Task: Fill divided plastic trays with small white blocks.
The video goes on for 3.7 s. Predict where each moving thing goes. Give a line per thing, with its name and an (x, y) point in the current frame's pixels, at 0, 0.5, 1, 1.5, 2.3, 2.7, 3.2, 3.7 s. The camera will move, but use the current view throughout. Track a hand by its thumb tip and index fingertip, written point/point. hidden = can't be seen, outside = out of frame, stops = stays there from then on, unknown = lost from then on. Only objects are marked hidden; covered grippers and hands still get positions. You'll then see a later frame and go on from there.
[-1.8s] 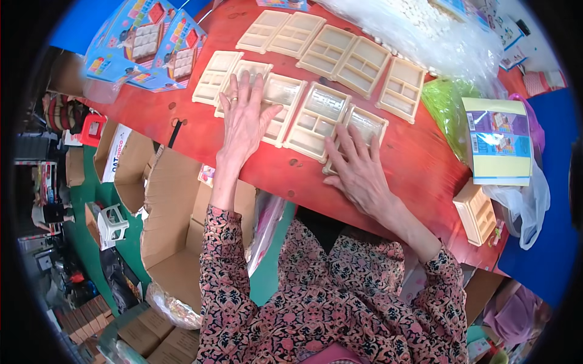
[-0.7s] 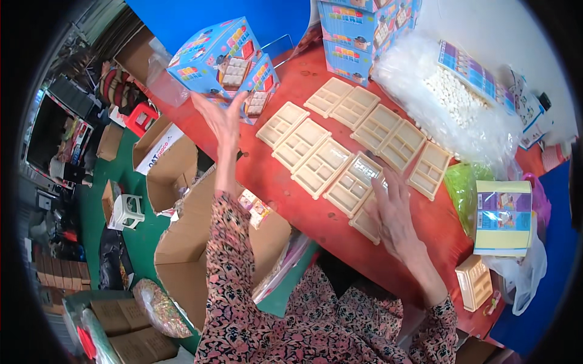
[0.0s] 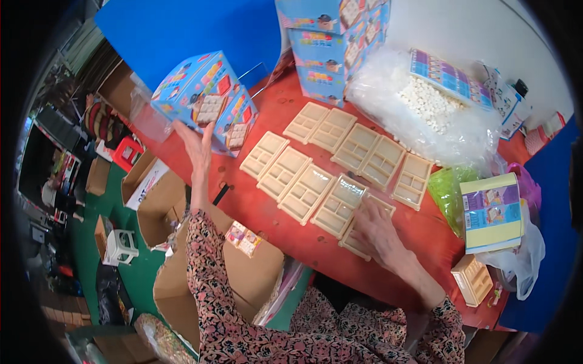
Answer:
left hand: (212, 123)/(176, 117) (203, 130)/(167, 128) (303, 131)/(303, 109) (371, 140)/(374, 127) (414, 134)/(417, 126) (393, 205)/(397, 173) (337, 144)/(329, 119) (330, 160)/(324, 136)
right hand: (355, 236)/(356, 215) (365, 228)/(365, 212) (381, 195)/(384, 179) (431, 99)/(430, 98) (408, 116)/(412, 109) (410, 115)/(412, 111) (377, 126)/(372, 112) unknown

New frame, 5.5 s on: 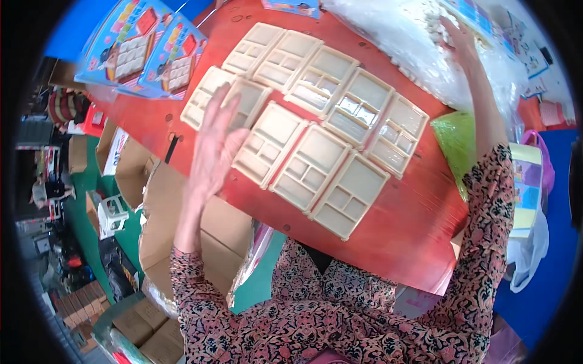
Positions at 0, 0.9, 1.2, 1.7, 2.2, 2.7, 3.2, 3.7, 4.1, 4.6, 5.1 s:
handful of small white blocks: hidden (444, 51) (446, 38) (425, 31) (380, 77) (372, 89) (411, 94) (413, 110) (415, 117) stops
left hand: (256, 131)/(242, 94) (437, 58)/(435, 45) (436, 31)/(434, 30) (420, 17)/(422, 19) (369, 84)/(372, 70) (358, 87)/(357, 76) (400, 92)/(395, 87) (412, 101)/(407, 89) (407, 107)/(406, 102) (394, 119)/(389, 113) (383, 139)/(389, 134)
right hand: (442, 17)/(443, 15) (440, 37)/(448, 39) (443, 24)/(442, 27) (428, 11)/(422, 10) (377, 85)/(382, 75) (383, 95)/(380, 81) (413, 103)/(412, 95) (413, 114)/(417, 98) (434, 117)/(434, 112) (431, 138)/(432, 134) (431, 142)/(431, 137)

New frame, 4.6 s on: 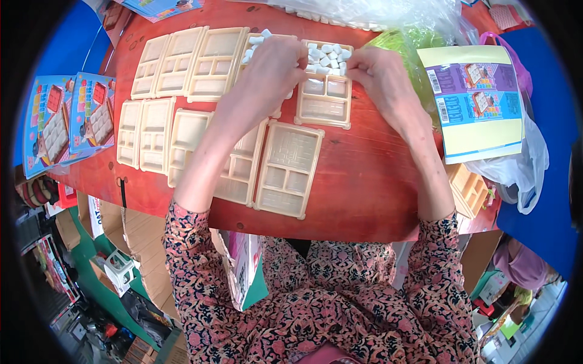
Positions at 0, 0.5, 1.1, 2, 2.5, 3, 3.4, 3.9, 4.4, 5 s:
handful of small white blocks: hidden hidden hidden hidden hidden hidden outside (194, 5) (183, 31) (160, 46)
left hand: (303, 69)/(296, 65) (295, 96)/(301, 88) (225, 21)/(228, 31) (203, 45)/(206, 33) (245, 24)/(237, 0) outside outside (223, 13)/(231, 10) (193, 43)/(195, 38) (174, 51)/(172, 46)
right hand: (358, 72)/(358, 68) (362, 77)/(360, 71) (228, 32)/(230, 27) (221, 32)/(220, 28) outside outside outside (217, 1)/(224, 3) (209, 23)/(220, 25) (184, 42)/(186, 33)

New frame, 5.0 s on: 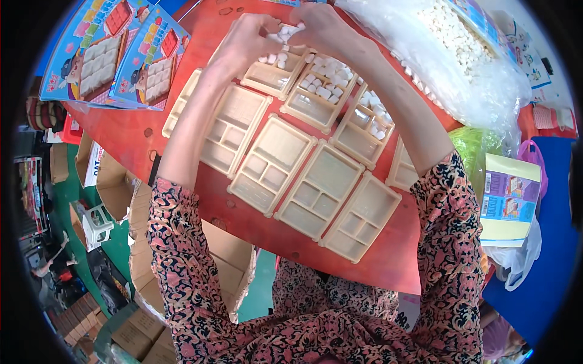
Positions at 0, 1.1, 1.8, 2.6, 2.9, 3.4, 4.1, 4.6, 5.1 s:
handful of small white blocks: (286, 35) (247, 27) (265, 20) stops
handful of small white blocks: hidden hidden hidden (459, 27) outside (278, 24) (269, 19) (270, 21) (261, 21)
left hand: (280, 45)/(279, 38) (225, 3)/(240, 7) (429, 4)/(430, 5) (448, 17)/(447, 12) outside (254, 21)/(248, 17) (255, 26)/(250, 26) (259, 13)/(260, 10) (447, 47)/(444, 35)
right hand: (293, 41)/(298, 32) (244, 14)/(244, 15) (442, 42)/(438, 37) (455, 14)/(447, 9) outside (296, 39)/(298, 31) (264, 18)/(265, 12) outside (446, 53)/(449, 37)

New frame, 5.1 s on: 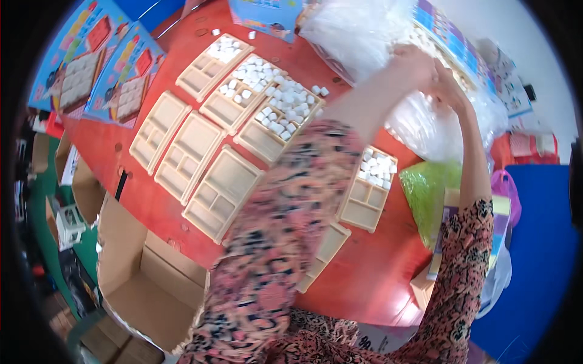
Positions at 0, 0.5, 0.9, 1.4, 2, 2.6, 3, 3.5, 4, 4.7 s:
handful of small white blocks: hidden (418, 77) (422, 62) (299, 34) (258, 158) (219, 172) (214, 177) (223, 181) stops
left hand: (416, 75)/(415, 62) (415, 73)/(406, 62) (411, 45)/(406, 48) (308, 24)/(313, 23) (230, 148)/(241, 139) (214, 177)/(220, 157) (204, 198)/(200, 186) (202, 183)/(200, 181) (230, 198)/(235, 187) (402, 68)/(392, 55)
right hand: (416, 80)/(422, 64) (409, 69)/(407, 66) (428, 53)/(420, 49) (429, 66)/(419, 61) (278, 147)/(276, 143) (235, 171)/(225, 156) (237, 177)/(217, 160) (229, 158)/(232, 155) (283, 159)/(270, 144) (405, 75)/(425, 56)

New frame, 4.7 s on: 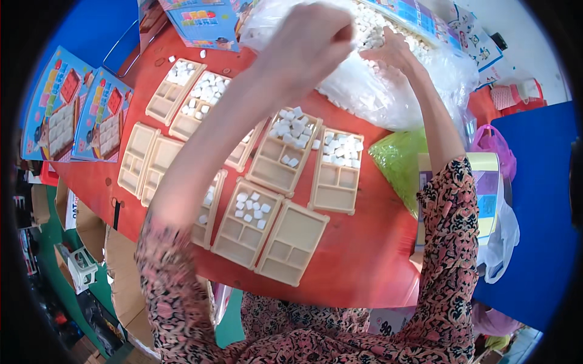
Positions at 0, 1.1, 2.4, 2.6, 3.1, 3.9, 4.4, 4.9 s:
handful of small white blocks: hidden hidden (263, 214) (280, 227) (297, 228) (317, 240) (319, 238) (323, 241)
left hand: (335, 46)/(324, 36) outside/(355, 1) (249, 214)/(248, 198) (275, 223)/(274, 211) (299, 235)/(291, 212) (303, 235)/(306, 225) (307, 231)/(308, 227) (313, 222)/(310, 218)
right hand: (357, 53)/(375, 30) outside/(359, 10) (284, 221)/(274, 202) (300, 230)/(287, 211) (319, 234)/(306, 211) (327, 243)/(314, 226) (331, 246)/(333, 238) (348, 256)/(357, 250)

